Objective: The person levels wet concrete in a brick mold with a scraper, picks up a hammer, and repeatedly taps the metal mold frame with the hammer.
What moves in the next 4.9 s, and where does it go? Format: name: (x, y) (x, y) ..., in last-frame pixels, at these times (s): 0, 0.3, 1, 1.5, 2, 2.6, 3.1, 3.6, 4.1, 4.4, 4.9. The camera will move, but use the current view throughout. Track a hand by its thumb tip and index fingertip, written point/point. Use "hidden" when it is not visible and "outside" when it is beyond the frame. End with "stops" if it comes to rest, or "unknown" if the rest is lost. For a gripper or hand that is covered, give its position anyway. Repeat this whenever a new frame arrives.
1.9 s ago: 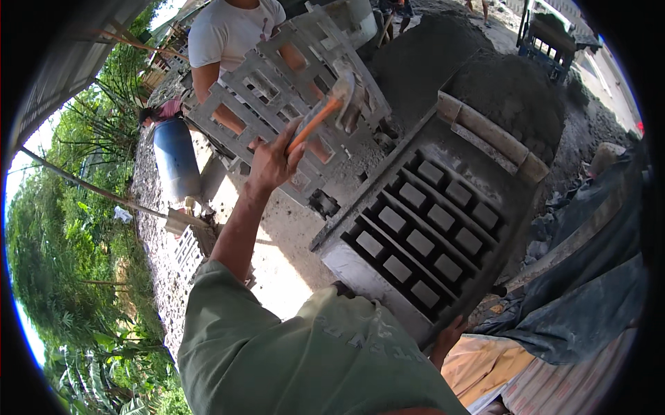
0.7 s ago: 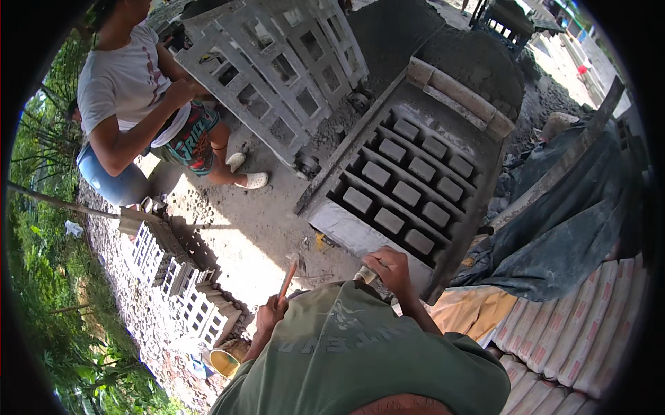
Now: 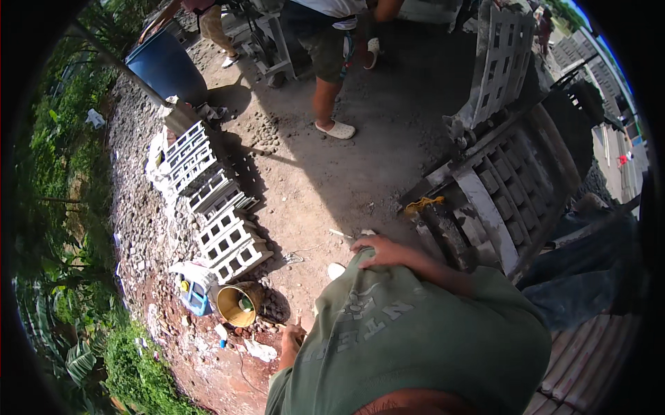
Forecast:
claw hammer with orange handle: (298, 324) (276, 321) (245, 207) (214, 173) (193, 174) (230, 253) (220, 170) (311, 104) (338, 121) (322, 116) (282, 140)
left hand: (299, 329)/(301, 331) (296, 328)/(300, 328) (250, 224)/(248, 222) (213, 182)/(213, 186) (198, 182)/(197, 182) (237, 262)/(238, 259) (223, 174)/(225, 172) (312, 113)/(318, 100) (339, 133)/(347, 112) (321, 124)/(327, 107) (283, 144)/(289, 139)
right hand: (361, 273)/(349, 253) (336, 248)/(338, 239) (324, 159)/(327, 163) (317, 159)/(319, 165) (306, 142)/(308, 148) (259, 114)/(263, 119) (303, 157)/(304, 161) (354, 250)/(353, 251) (353, 250)/(351, 248) (368, 239)/(366, 238) (331, 213)/(334, 217)

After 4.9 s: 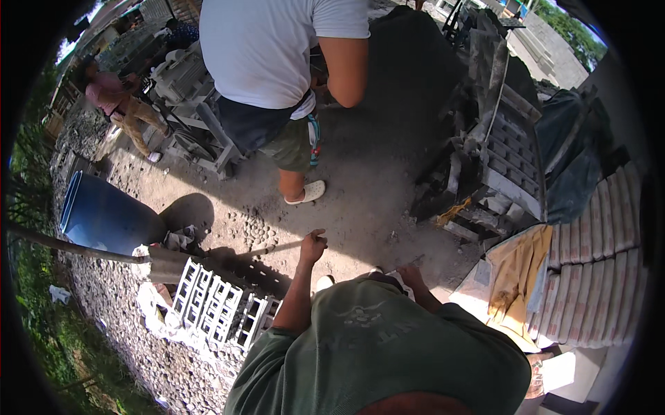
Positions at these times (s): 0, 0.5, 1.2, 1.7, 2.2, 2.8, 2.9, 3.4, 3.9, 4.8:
claw hammer with orange handle: (319, 236) (299, 283) (374, 244) (360, 261) (347, 277) (333, 329) (331, 319) hidden hidden hidden
left hand: (325, 239)/(324, 230) (306, 280)/(304, 275) (379, 248)/(377, 243) (357, 293)/(352, 290) (352, 280)/(350, 275) (332, 322)/(332, 319) (336, 316)/(334, 313) (354, 314)/(351, 311) (388, 295)/(386, 295) (396, 289)/(392, 288)
right hand: (398, 268)/(399, 268) (414, 270)/(413, 274) (436, 245)/(438, 243) (431, 241)/(429, 245) (432, 249)/(427, 253) (435, 267)/(433, 268) (428, 257)/(425, 261) (429, 241)/(425, 247) (457, 264)/(457, 262) (463, 257)/(459, 260)

